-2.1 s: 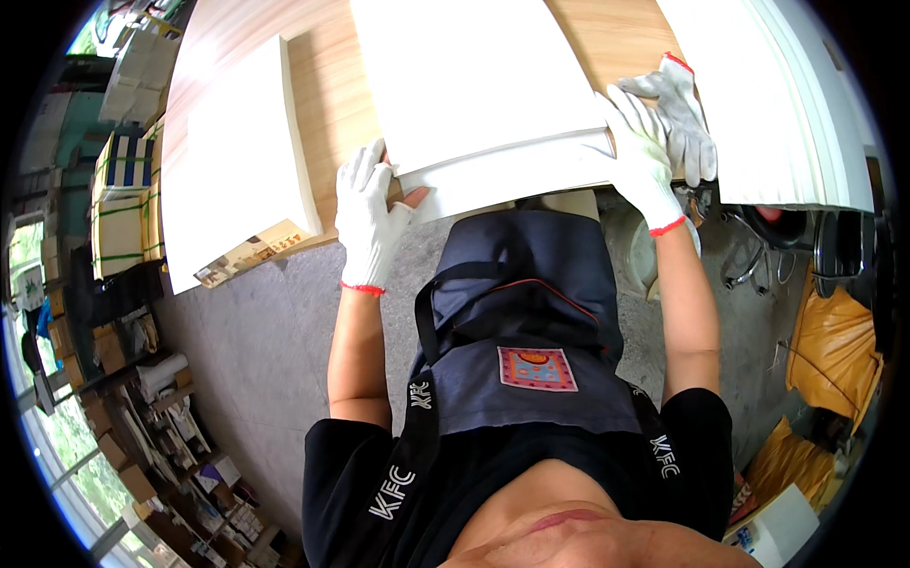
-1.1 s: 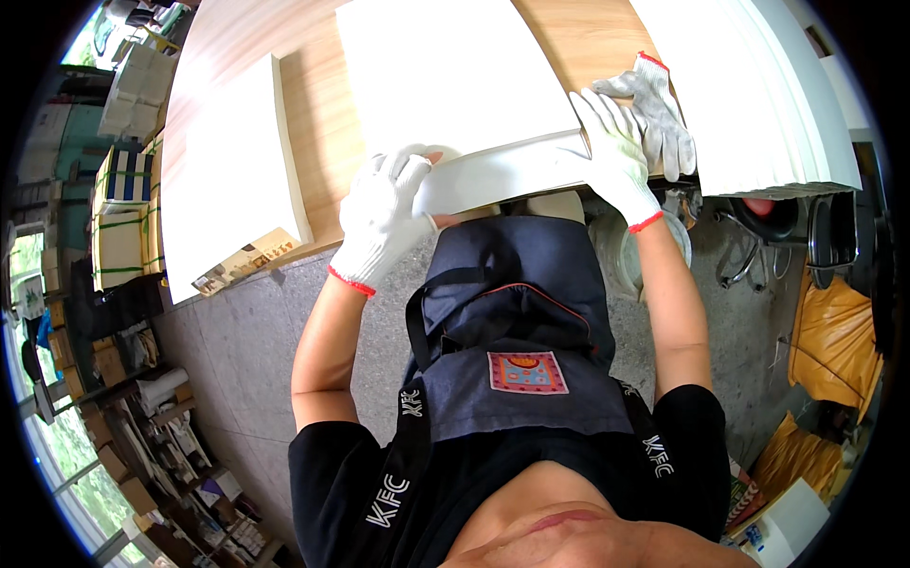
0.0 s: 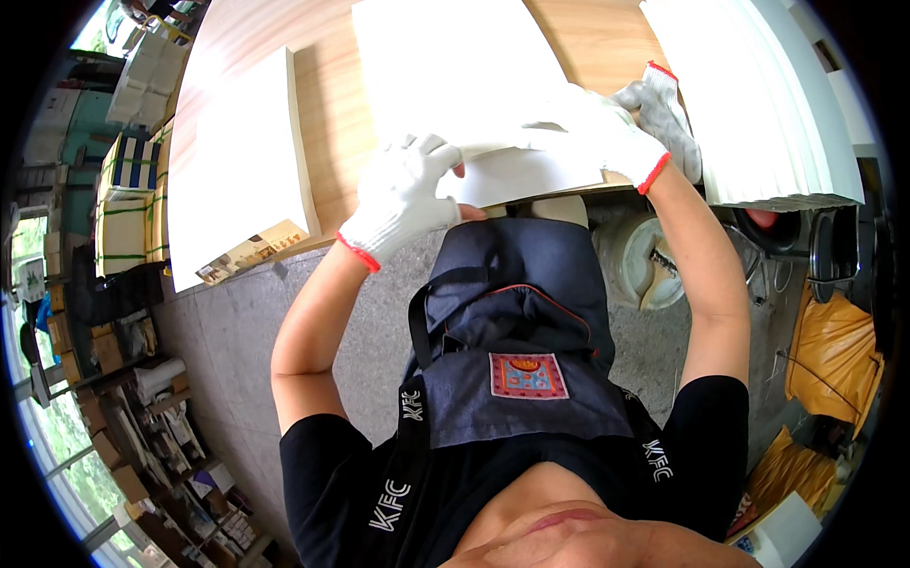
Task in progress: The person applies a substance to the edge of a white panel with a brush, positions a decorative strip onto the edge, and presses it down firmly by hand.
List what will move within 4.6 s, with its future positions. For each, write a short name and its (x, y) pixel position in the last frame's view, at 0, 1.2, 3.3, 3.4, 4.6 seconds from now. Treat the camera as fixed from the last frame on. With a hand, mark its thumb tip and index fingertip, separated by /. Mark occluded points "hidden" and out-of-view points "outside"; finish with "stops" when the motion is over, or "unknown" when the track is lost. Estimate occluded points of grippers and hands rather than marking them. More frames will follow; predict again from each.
bundle of white sheets with printed edge: (458, 74) (462, 73) (490, 76) (486, 77) (459, 64)
spare work glove with red cuff: (664, 114) (664, 114) (380, 181) (383, 178) (661, 117)
left hand: (470, 210)/(451, 171) (435, 146)/(413, 148) (459, 138)/(506, 110) (444, 139)/(503, 113) (413, 133)/(416, 129)
right hand: (530, 135)/(531, 120) (523, 122)/(534, 103) (391, 191)/(391, 199) (397, 189)/(398, 198) (588, 101)/(567, 86)

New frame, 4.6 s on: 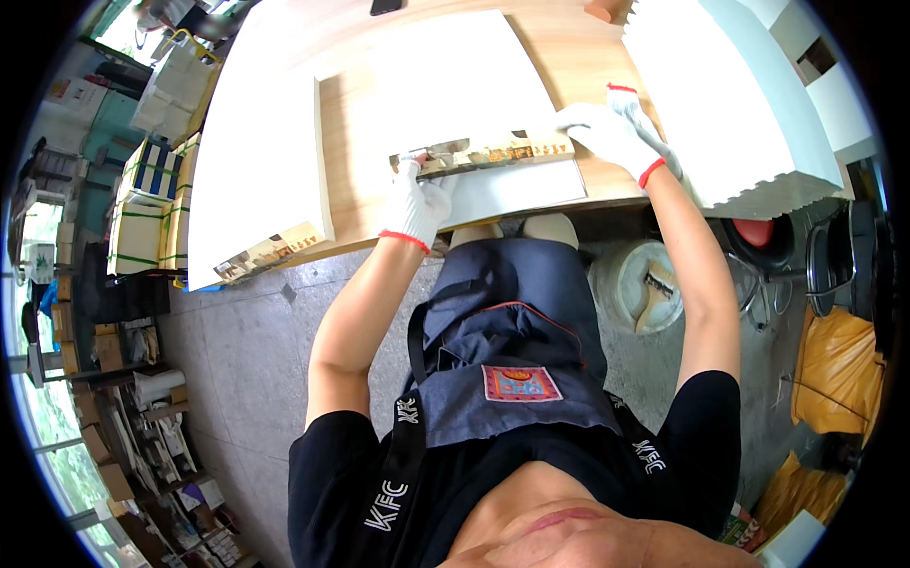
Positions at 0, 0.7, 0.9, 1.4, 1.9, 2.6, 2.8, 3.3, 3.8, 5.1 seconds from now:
bundle of white sheets with printed edge: (458, 94) (394, 115) (292, 166) (274, 180) (263, 160) stops
bundle of white sheets with printed edge: hidden hidden hidden hidden hidden (784, 92) (785, 95) (803, 99) (763, 57) (463, 114)
left hand: (419, 156)/(421, 154) (330, 202)/(329, 191) (228, 249)/(234, 239) (238, 250)/(232, 248) (230, 244)/(192, 224) (735, 45)/(750, 101) (737, 46)/(740, 86) (752, 32)/(745, 46) outside/(696, 10) (397, 170)/(369, 153)
right hand: (573, 126)/(555, 115) (512, 76)/(501, 66) (394, 95)/(387, 79) (321, 145)/(344, 137) (303, 168)/(317, 155) (519, 234)/(526, 225) (537, 237)/(541, 229) (557, 251)/(556, 243) (564, 247)/(559, 240) (544, 112)/(567, 91)

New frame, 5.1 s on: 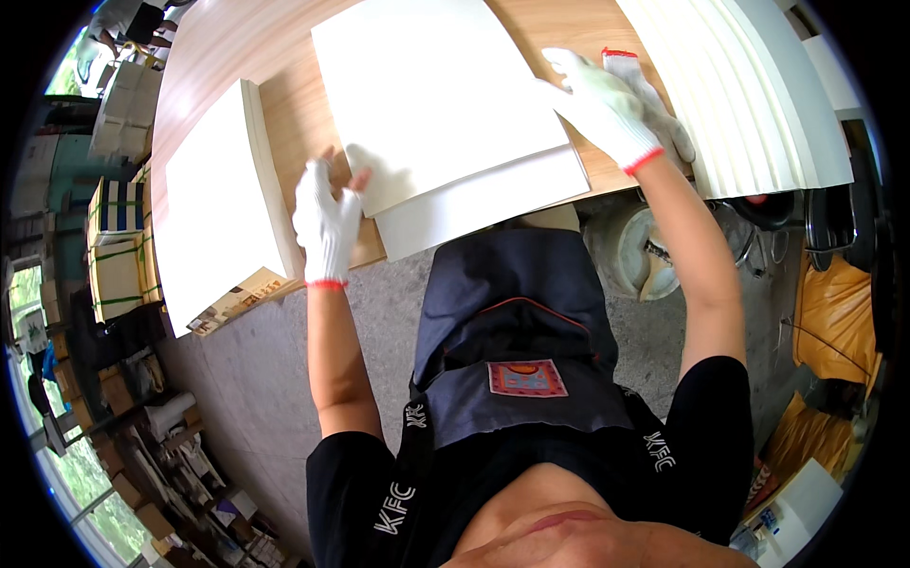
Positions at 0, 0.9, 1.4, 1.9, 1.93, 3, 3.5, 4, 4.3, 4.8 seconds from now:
bundle of white sheets with printed edge: (434, 102) (451, 117) (447, 115) (445, 114) (447, 114) (448, 114) (448, 113) (441, 104) (442, 105) (440, 92)
left hand: (365, 176)/(331, 160) (393, 238)/(366, 215) (400, 237)/(372, 221) (399, 236)/(371, 222) (399, 236)/(371, 221) (406, 235)/(376, 198) (429, 244)/(439, 203) (418, 187)/(413, 181) (416, 186)/(395, 189) (420, 177)/(463, 157)
right hand: (532, 88)/(555, 59) (561, 197)/(578, 129) (567, 194)/(580, 126) (563, 193)/(576, 128) (563, 193)/(576, 128) (569, 190)/(577, 126) (561, 183)/(568, 127) (521, 148)/(526, 134) (515, 144)/(531, 125) (510, 143)/(521, 126)

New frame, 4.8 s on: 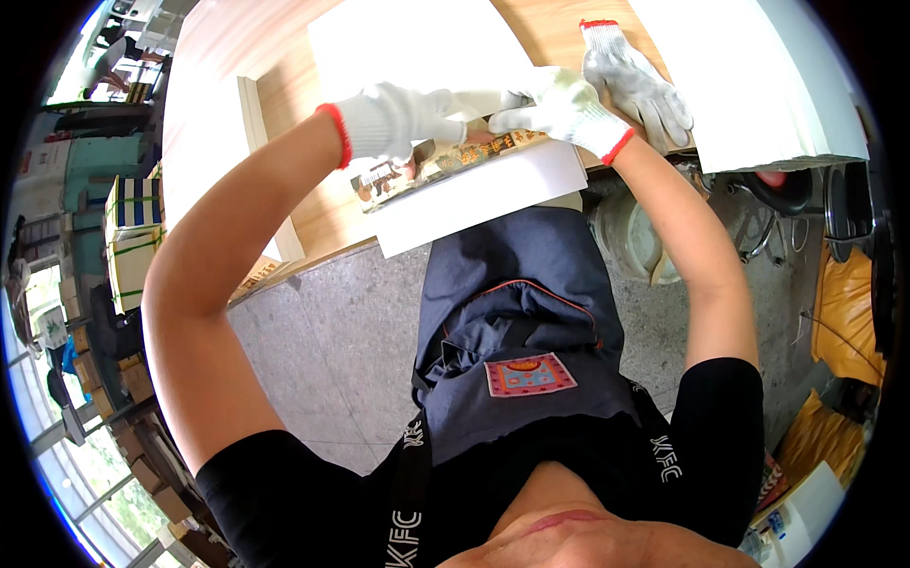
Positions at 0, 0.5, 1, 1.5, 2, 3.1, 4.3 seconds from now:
bundle of white sheets with printed edge: (419, 74) (426, 71) (450, 58) (412, 70) (442, 67) (428, 61) (443, 76)
spare work glove with red cuff: (633, 80) (532, 127) (514, 100) (554, 96) (554, 96) (537, 81) (349, 202)
left hand: (408, 159)/(451, 137) (401, 156)/(462, 128) (395, 140)/(460, 120) (403, 157)/(485, 118) (400, 147)/(487, 125) (404, 152)/(492, 125) (412, 160)/(462, 115)
right hand: (495, 120)/(508, 103) (562, 134)/(537, 114) (520, 110)/(503, 93) (615, 87)/(594, 63) (637, 250)/(631, 254) (577, 90)/(557, 72) (387, 209)/(399, 208)

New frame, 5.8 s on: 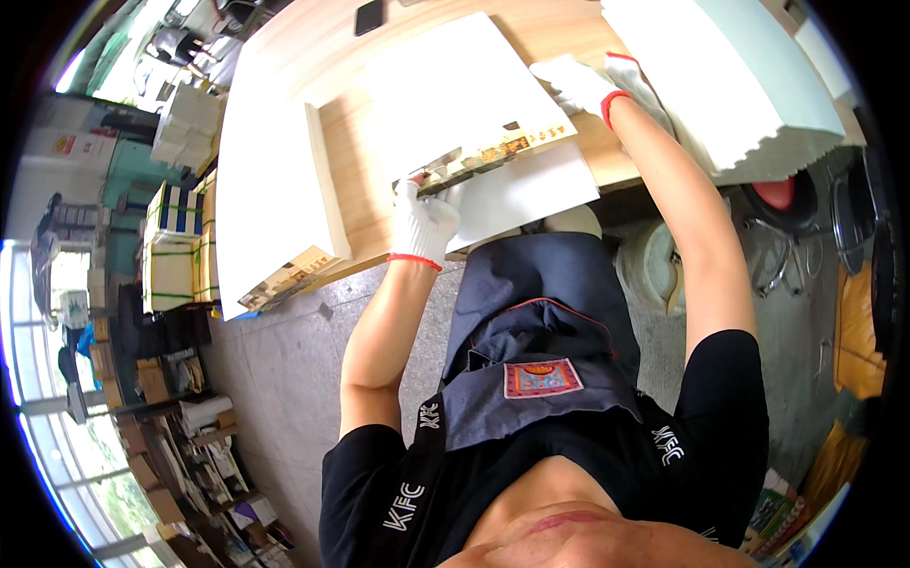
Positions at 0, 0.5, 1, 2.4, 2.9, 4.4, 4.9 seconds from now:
bundle of white sheets with printed edge: (458, 102) (382, 138) (276, 213) (267, 199) stops
bundle of white sheets with printed edge: hidden hidden hidden (764, 36) (767, 30) (465, 124) (465, 127)
left hand: (418, 173)/(422, 165) (342, 232)/(340, 221) (259, 278)/(258, 279) (704, 48)/(709, 61) outside/(716, 7) (437, 233)/(405, 208) (436, 234)/(408, 213)
right hand: (532, 71)/(534, 76) (505, 80)/(493, 67) (323, 162)/(341, 141) (538, 216)/(540, 204) (562, 240)/(558, 227) (576, 173)/(589, 127) (572, 187)/(584, 133)

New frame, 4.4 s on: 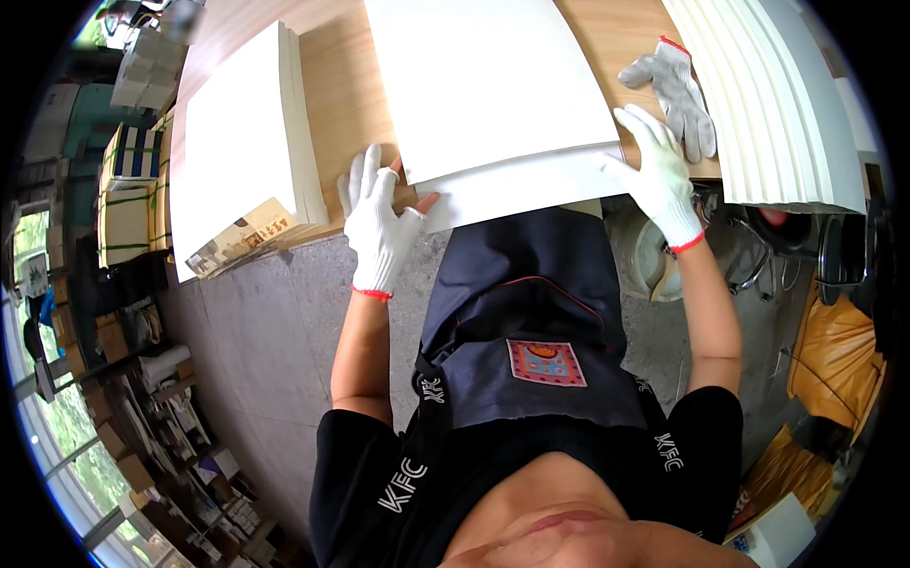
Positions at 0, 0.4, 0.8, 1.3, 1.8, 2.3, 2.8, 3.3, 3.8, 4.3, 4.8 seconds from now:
bundle of white sheets with printed edge: (483, 78) (483, 81) (479, 79) (483, 77) (479, 75) (483, 68) (478, 72) (463, 64) (466, 60) (478, 55) (483, 64)
left hand: (431, 198)/(396, 166) (430, 199)/(399, 172) (429, 199)/(399, 176) (430, 197)/(399, 173) (427, 198)/(399, 178) (430, 197)/(403, 176) (431, 196)/(402, 176) (490, 215)/(483, 164) (465, 193)/(484, 165) (447, 140)/(434, 139) (434, 150)/(432, 134)
right hand: (599, 155)/(621, 109) (590, 167)/(614, 113) (590, 167)/(612, 112) (597, 163)/(613, 114) (593, 163)/(610, 112) (597, 162)/(614, 112) (599, 158)/(615, 109) (599, 156)/(617, 107) (573, 126)/(572, 114) (554, 119)/(558, 101) (556, 120)/(562, 114)

